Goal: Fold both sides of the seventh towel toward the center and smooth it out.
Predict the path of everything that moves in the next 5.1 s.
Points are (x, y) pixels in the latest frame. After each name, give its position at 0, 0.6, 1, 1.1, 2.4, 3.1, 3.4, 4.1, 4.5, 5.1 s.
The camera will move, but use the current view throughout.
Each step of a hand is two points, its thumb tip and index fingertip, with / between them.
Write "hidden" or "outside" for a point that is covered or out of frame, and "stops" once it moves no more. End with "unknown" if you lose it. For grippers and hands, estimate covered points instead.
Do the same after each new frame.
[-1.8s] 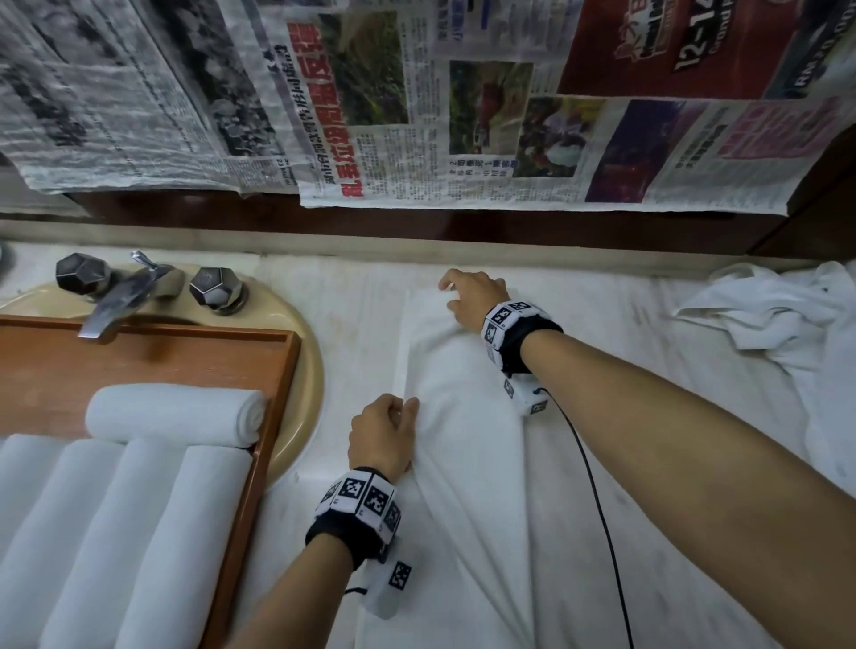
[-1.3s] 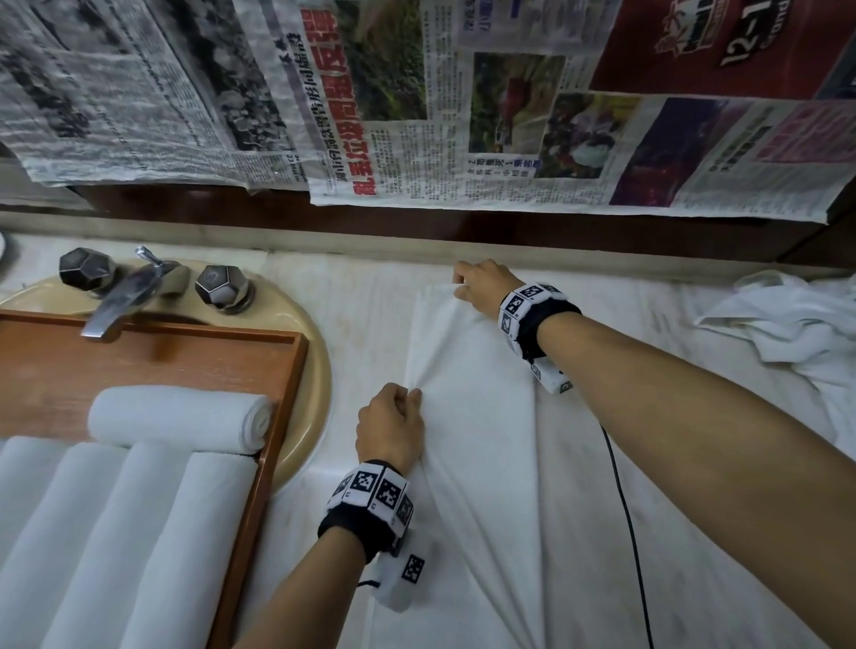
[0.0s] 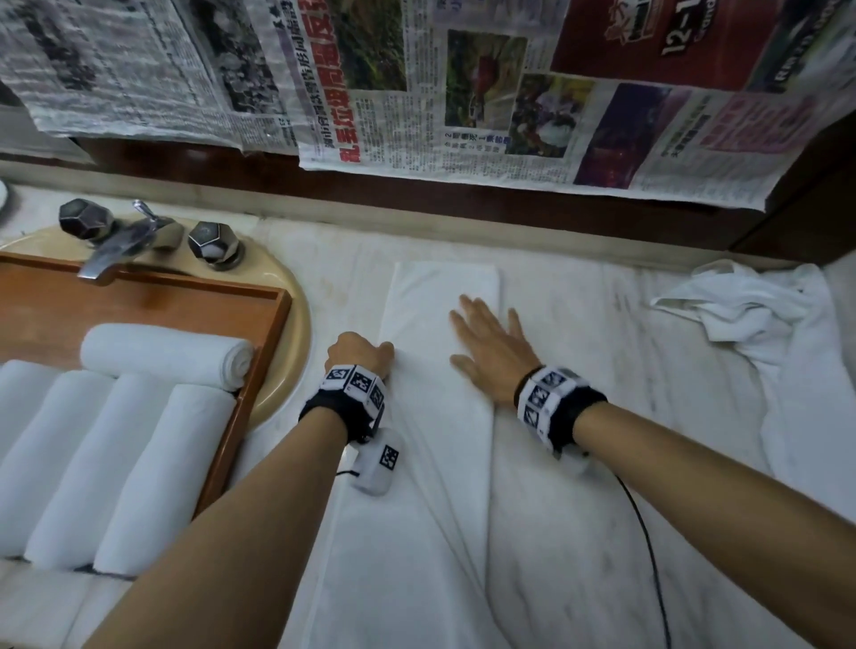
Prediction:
white hand towel: (431, 448) (424, 479) (418, 494) (419, 499) (414, 507) (424, 497) (426, 483) (414, 493) (420, 480) (431, 460)
left hand: (386, 351)/(374, 365) (440, 621)/(464, 610) outside outside outside/(317, 638) outside outside (327, 576)/(329, 588) (339, 524)/(336, 535) (428, 395)/(408, 356)
right hand: (459, 362)/(460, 325) (465, 548)/(469, 462) (463, 600)/(472, 471) (463, 596)/(472, 477) outside/(483, 629) (346, 571)/(334, 569) (345, 538)/(341, 533) (358, 457)/(344, 461) (361, 423)/(348, 428) (456, 398)/(477, 355)

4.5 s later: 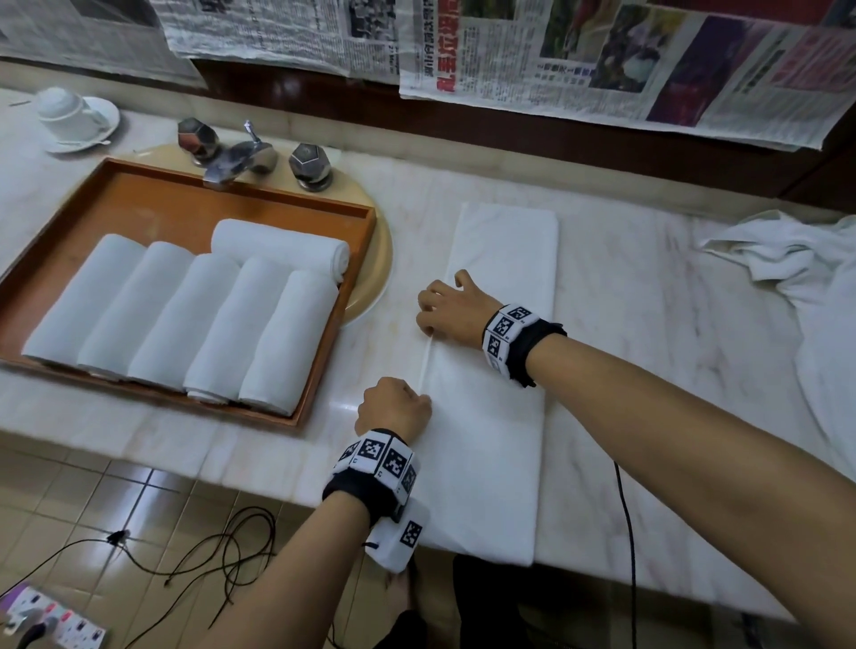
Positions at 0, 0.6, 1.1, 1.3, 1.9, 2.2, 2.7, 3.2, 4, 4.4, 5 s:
white hand towel: (488, 375) (496, 362) (496, 362) (499, 347) (490, 341) (488, 353) (488, 353) (488, 353) (494, 324) (495, 329) (496, 332)
left hand: (424, 398)/(421, 407) (499, 303)/(480, 273) (479, 250)/(459, 227) (503, 284)/(500, 255) (514, 250)/(513, 220) (478, 287)/(464, 254) (486, 388)/(485, 347) (436, 412)/(429, 371) (479, 387)/(479, 343) (471, 443)/(465, 393) (459, 500)/(447, 473)
right hand: (444, 318)/(430, 325) (521, 311)/(541, 277) (525, 305)/(545, 272) (533, 290)/(552, 259) (528, 265)/(540, 233) (557, 298)/(580, 268) (509, 407)/(527, 365) (528, 436)/(556, 399) (500, 401)/(516, 357) (508, 451)/(538, 405) (492, 517)/(502, 492)

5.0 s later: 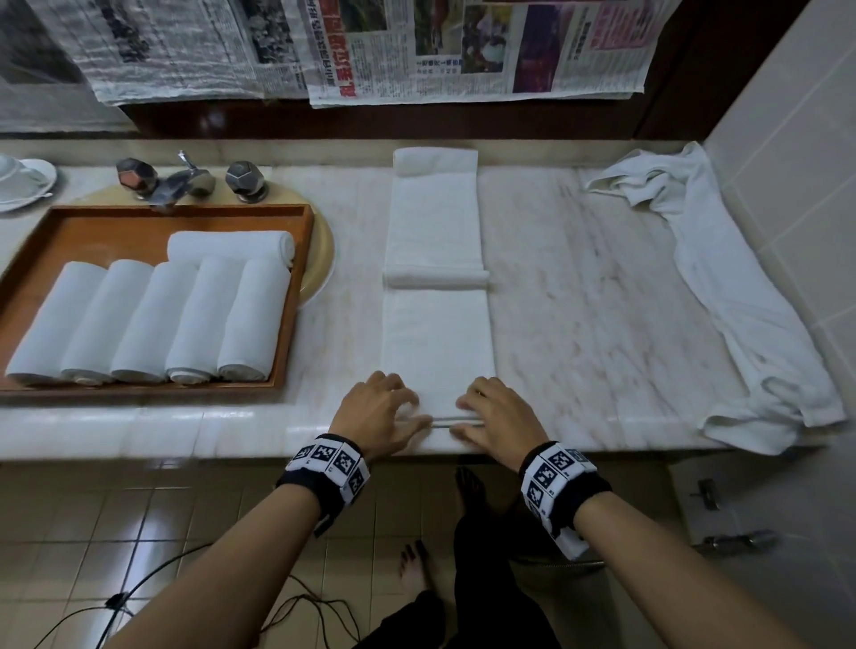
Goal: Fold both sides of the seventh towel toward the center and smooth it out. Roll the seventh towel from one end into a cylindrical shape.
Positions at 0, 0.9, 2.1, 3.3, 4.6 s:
left hand: (425, 414)/(413, 401) (394, 401)/(397, 400) (402, 405)/(402, 397) (411, 395)/(414, 395) (414, 424)/(421, 409)
right hand: (456, 425)/(461, 404) (494, 399)/(487, 403) (487, 404)/(482, 401) (484, 411)/(476, 410) (472, 413)/(456, 399)

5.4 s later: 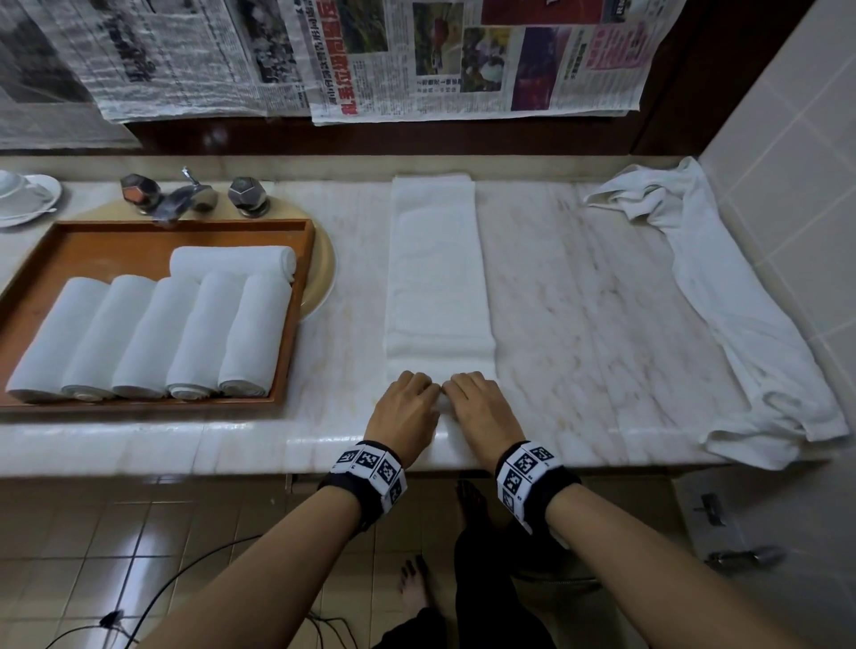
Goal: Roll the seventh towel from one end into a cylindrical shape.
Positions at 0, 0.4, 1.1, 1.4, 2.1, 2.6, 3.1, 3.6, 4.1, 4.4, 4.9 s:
white hand towel: (439, 297) (440, 300) (440, 299) (441, 294) (440, 296) (443, 304) (444, 304) (448, 312) (448, 313) (448, 322) (449, 314)
left hand: (430, 430)/(435, 410) (415, 424)/(430, 410) (423, 413)/(433, 401) (425, 400)/(436, 385) (418, 407)/(435, 375) (421, 398)/(435, 370) (421, 401)/(440, 369) (427, 403)/(445, 372) (427, 385)/(446, 355) (428, 400)/(443, 367) (432, 387)/(445, 346)
right hand: (457, 425)/(448, 405) (474, 414)/(447, 395) (464, 428)/(451, 393) (467, 403)/(444, 381) (468, 394)/(446, 371) (469, 387)/(450, 371) (469, 388)/(451, 371) (472, 388)/(456, 369) (476, 385)/(460, 361) (467, 373)/(458, 353) (464, 346)/(453, 334)

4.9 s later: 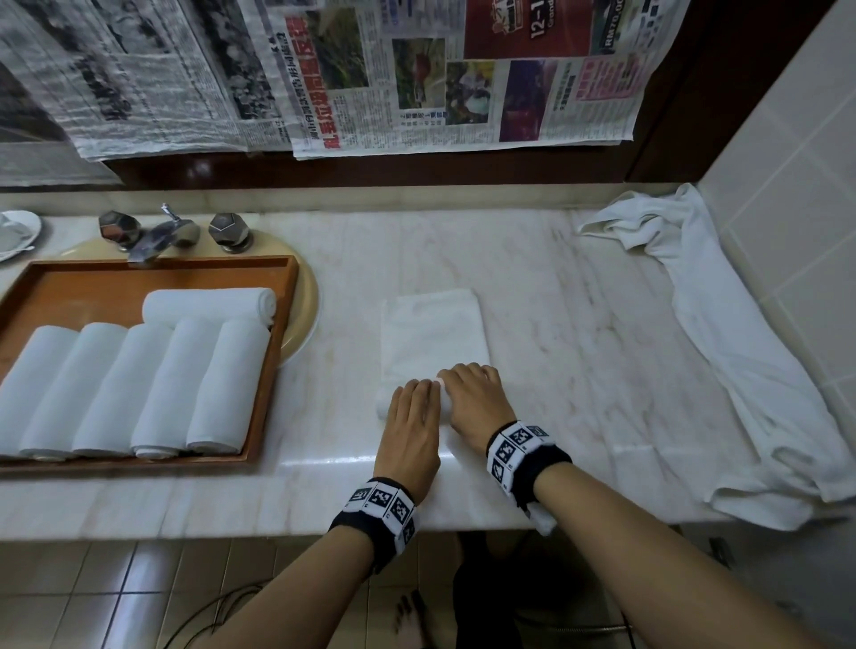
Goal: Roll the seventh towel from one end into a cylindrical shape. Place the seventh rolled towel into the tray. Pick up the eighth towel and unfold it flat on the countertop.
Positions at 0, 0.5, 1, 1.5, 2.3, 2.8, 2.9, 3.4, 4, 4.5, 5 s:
white hand towel: (435, 359) (438, 325) (438, 306) (440, 293) (118, 251) (50, 299) (63, 303) (70, 309) (48, 311) (67, 313) (67, 313)
left hand: (416, 440)/(431, 394) (422, 377)/(434, 356) (428, 353)/(428, 325) (431, 336)/(423, 294) (174, 293)/(186, 258) (81, 319)/(92, 305) (88, 319)/(104, 312) (97, 325)/(123, 316) (78, 317)/(105, 299) (373, 263)/(397, 257) (782, 423)/(793, 420)
right hand: (451, 393)/(440, 379) (465, 380)/(444, 359) (460, 356)/(448, 326) (447, 336)/(441, 292) (179, 300)/(200, 249) (186, 314)/(200, 286) (186, 314)/(200, 286) (170, 338)/(198, 293) (166, 323)/(200, 286) (405, 292)/(400, 269) (805, 481)/(801, 458)

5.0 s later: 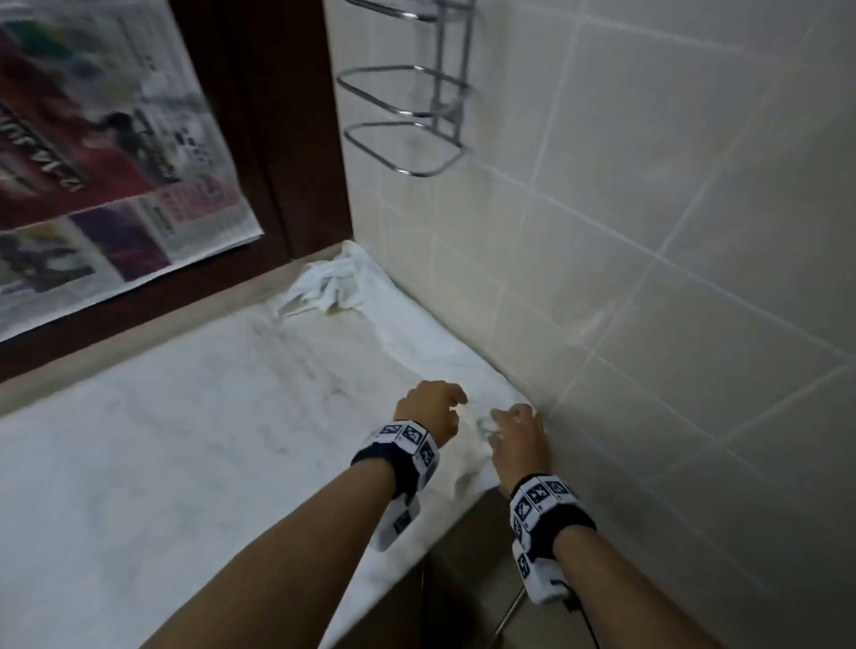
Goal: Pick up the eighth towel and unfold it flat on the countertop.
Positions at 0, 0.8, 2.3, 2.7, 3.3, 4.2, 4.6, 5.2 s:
white hand towel: (435, 355) (461, 357) outside outside outside (210, 526) (196, 521) (196, 521)
left hand: (457, 410)/(465, 401) (481, 397)/(462, 394) unknown
right hand: (499, 436)/(493, 418) (497, 318)/(497, 321) outside unknown

